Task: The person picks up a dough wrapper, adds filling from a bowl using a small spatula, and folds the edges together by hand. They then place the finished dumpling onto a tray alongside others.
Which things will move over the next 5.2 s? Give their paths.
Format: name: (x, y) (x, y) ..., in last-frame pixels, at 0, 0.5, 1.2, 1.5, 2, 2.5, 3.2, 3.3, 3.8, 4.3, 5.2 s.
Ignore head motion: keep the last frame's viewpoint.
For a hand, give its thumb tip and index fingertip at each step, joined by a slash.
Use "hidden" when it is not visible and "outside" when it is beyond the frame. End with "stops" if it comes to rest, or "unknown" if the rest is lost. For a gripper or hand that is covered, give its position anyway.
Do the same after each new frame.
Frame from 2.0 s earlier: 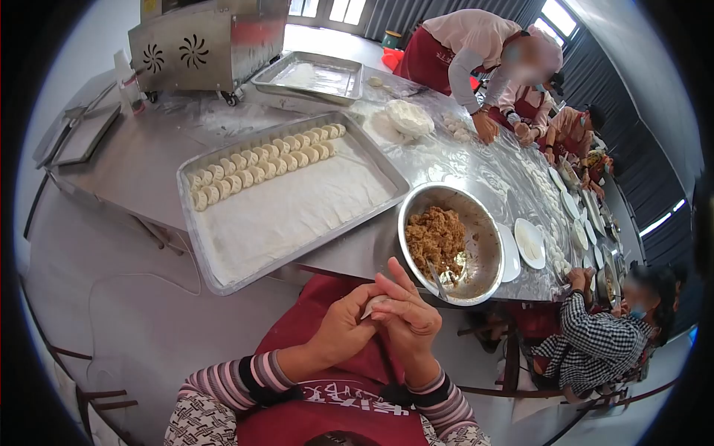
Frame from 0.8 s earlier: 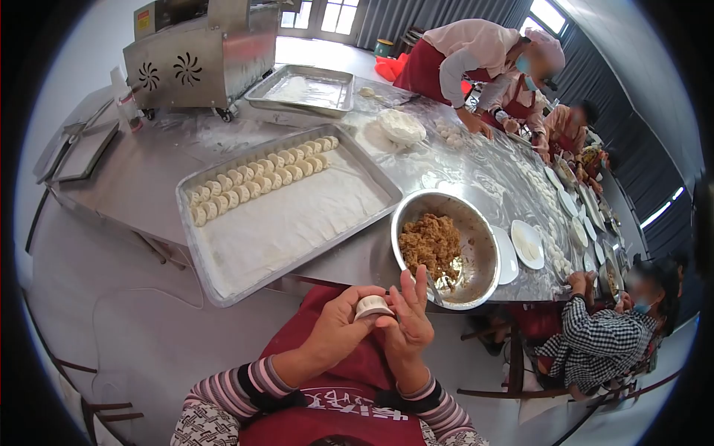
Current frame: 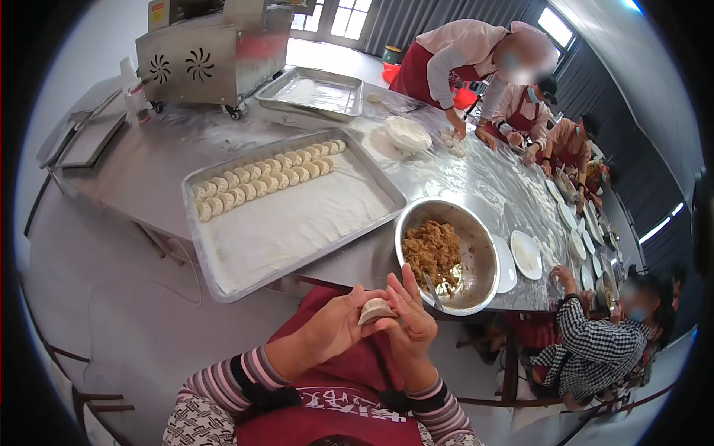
crescent dumpling: (376, 311) (365, 312) (326, 273) (310, 255) (286, 228) (343, 149) (341, 164) stops
left hand: (354, 281)/(389, 295) (345, 273)/(386, 296) (332, 264)/(378, 293) (305, 257)/(351, 278) (246, 213)/(289, 227) (262, 240)/(283, 245) (261, 239)/(282, 244) (261, 238)/(282, 244) (266, 246)/(281, 249) (288, 274)/(301, 273) (374, 302)/(377, 303)
right hand: (378, 313)/(382, 298) (367, 313)/(362, 302) (347, 327)/(347, 318) (325, 322)/(311, 301) (297, 227)/(280, 205) (343, 149)/(347, 148) (341, 158)/(345, 154) (339, 159)/(345, 155) (345, 143)/(350, 140) (450, 156)/(455, 148) (519, 258)/(526, 250)

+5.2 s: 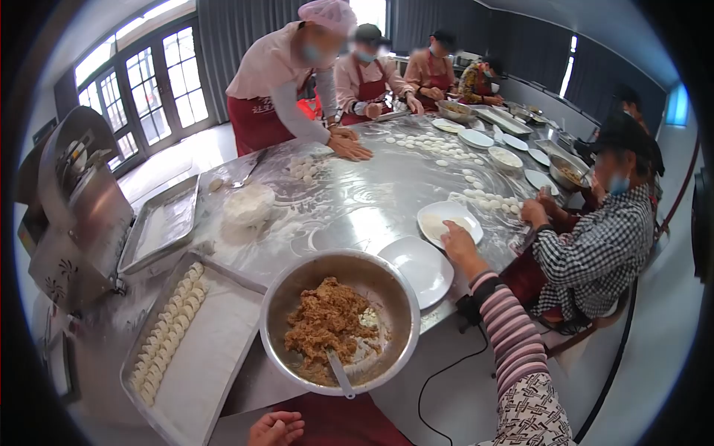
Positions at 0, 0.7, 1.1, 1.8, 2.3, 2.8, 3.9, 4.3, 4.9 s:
round dough wrapper: (435, 226) (444, 225) (443, 230) (268, 353) (279, 333) (324, 299) (313, 288) (323, 287) (296, 344)
left hand: (282, 422)/(291, 416) (271, 417)/(281, 412) (268, 418)/(276, 407) (277, 354)/(256, 331) (257, 406)/(249, 394) outside outside outside (251, 420)/(235, 393)
right hand: (442, 237)/(444, 222) (446, 226)/(445, 222) (441, 220)/(443, 218) (254, 346)/(248, 342) (282, 325)/(279, 322) (334, 291)/(328, 288) (322, 278)/(319, 275) (331, 276)/(328, 273) (294, 333)/(291, 324)

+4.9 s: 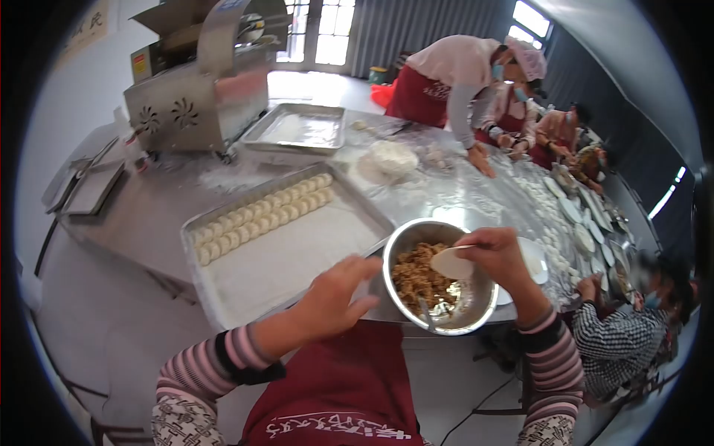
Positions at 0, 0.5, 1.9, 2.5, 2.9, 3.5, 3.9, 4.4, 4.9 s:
round dough wrapper: (452, 263) (412, 254) (363, 307) (373, 305) (402, 293) (393, 287) (383, 288) (391, 291) (398, 296)
small metal spatula: (427, 314) (427, 314) (459, 286) (448, 287) (457, 291) (457, 302) (443, 295) (449, 288) (420, 321)
left hand: (371, 310)/(380, 280) (413, 258)/(417, 255) (370, 304)/(373, 297) (372, 293)/(381, 293) (387, 268)/(408, 273) (373, 263)/(398, 268) (361, 264)/(390, 270) (372, 267)/(399, 273) (377, 270)/(405, 275)
right hand: (459, 253)/(459, 247) (466, 272)/(461, 260) (470, 279)/(469, 278) (464, 274)/(459, 278) (486, 286)/(479, 286) (478, 298)/(474, 298) (461, 284)/(455, 287) (480, 281)/(472, 281) (439, 352)/(437, 344)

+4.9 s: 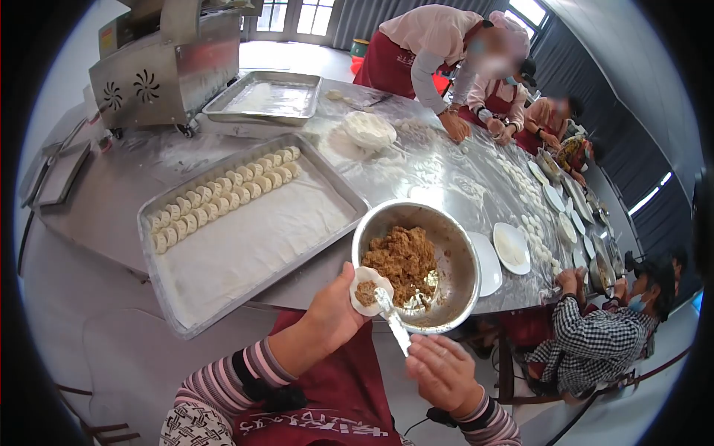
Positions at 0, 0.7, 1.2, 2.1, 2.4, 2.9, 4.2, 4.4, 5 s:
round dough wrapper: (369, 292) (355, 287) (352, 286) (361, 289) (368, 293) (362, 302) (359, 288) (361, 287) (352, 323)
small metal spatula: (394, 320) (418, 285) (415, 284) (428, 284) (382, 326) (404, 319) (430, 259) (430, 259) (420, 289)
left hand: (345, 262)/(378, 267) (330, 259)/(364, 265) (328, 258)/(361, 265) (336, 260)/(370, 266) (342, 263)/(376, 268) (339, 269)/(375, 280) (336, 256)/(370, 269) (339, 256)/(372, 269) (325, 287)/(367, 300)
right hand: (416, 363)/(414, 354) (440, 276)/(435, 279) (436, 277)/(430, 279) (464, 287)/(454, 284) (405, 368)/(401, 359) (441, 341)/(438, 334) (466, 256)/(459, 256) (454, 250)/(449, 253) (410, 331)/(423, 310)

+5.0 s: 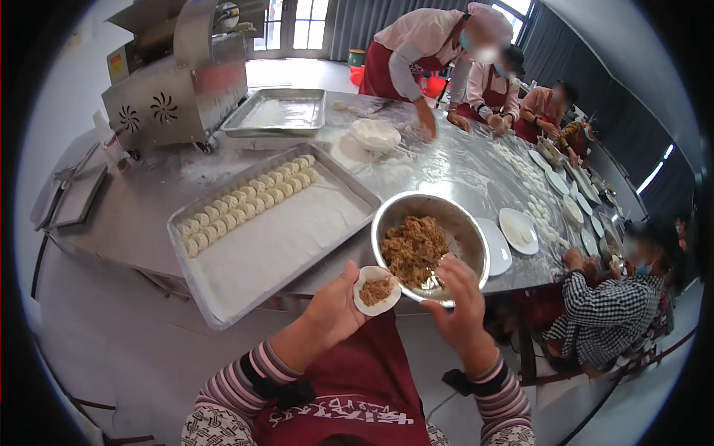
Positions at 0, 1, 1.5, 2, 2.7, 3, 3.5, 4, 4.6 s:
round dough wrapper: (376, 291) (379, 326) (375, 328) (375, 328) (374, 331) (377, 325) (375, 335) (376, 324) (375, 324)
left hand: (351, 261)/(388, 270) (385, 336)/(386, 307) (380, 336)/(383, 316) (380, 336)/(382, 316) (382, 341)/(386, 321) (380, 333)/(379, 312) (381, 341)/(387, 316) (374, 330)/(379, 310) (373, 332)/(375, 306)
right hand: (427, 295)/(435, 272) (384, 336)/(382, 325) (386, 339)/(392, 326) (392, 332)/(395, 326) (391, 334)/(394, 329) (390, 330)/(394, 324) (390, 333)/(395, 327) (386, 330)/(392, 319) (384, 332)/(392, 324)

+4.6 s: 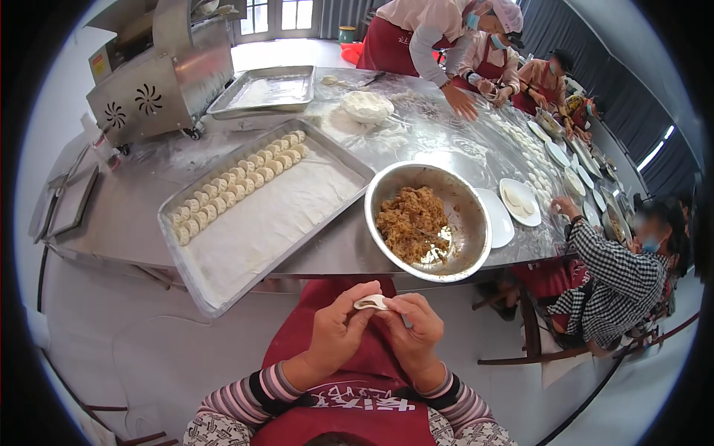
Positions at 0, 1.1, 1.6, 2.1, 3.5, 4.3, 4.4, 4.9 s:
small metal spatula: (431, 237) (431, 237) (431, 237) (434, 226) (402, 299) stops
right hand: (381, 311)/(389, 303) (380, 310)/(385, 304) (437, 259)/(454, 236) (443, 227)/(442, 224) (431, 298)/(428, 293) (443, 299)/(440, 292) (440, 299)/(437, 292) (436, 299)/(432, 293)

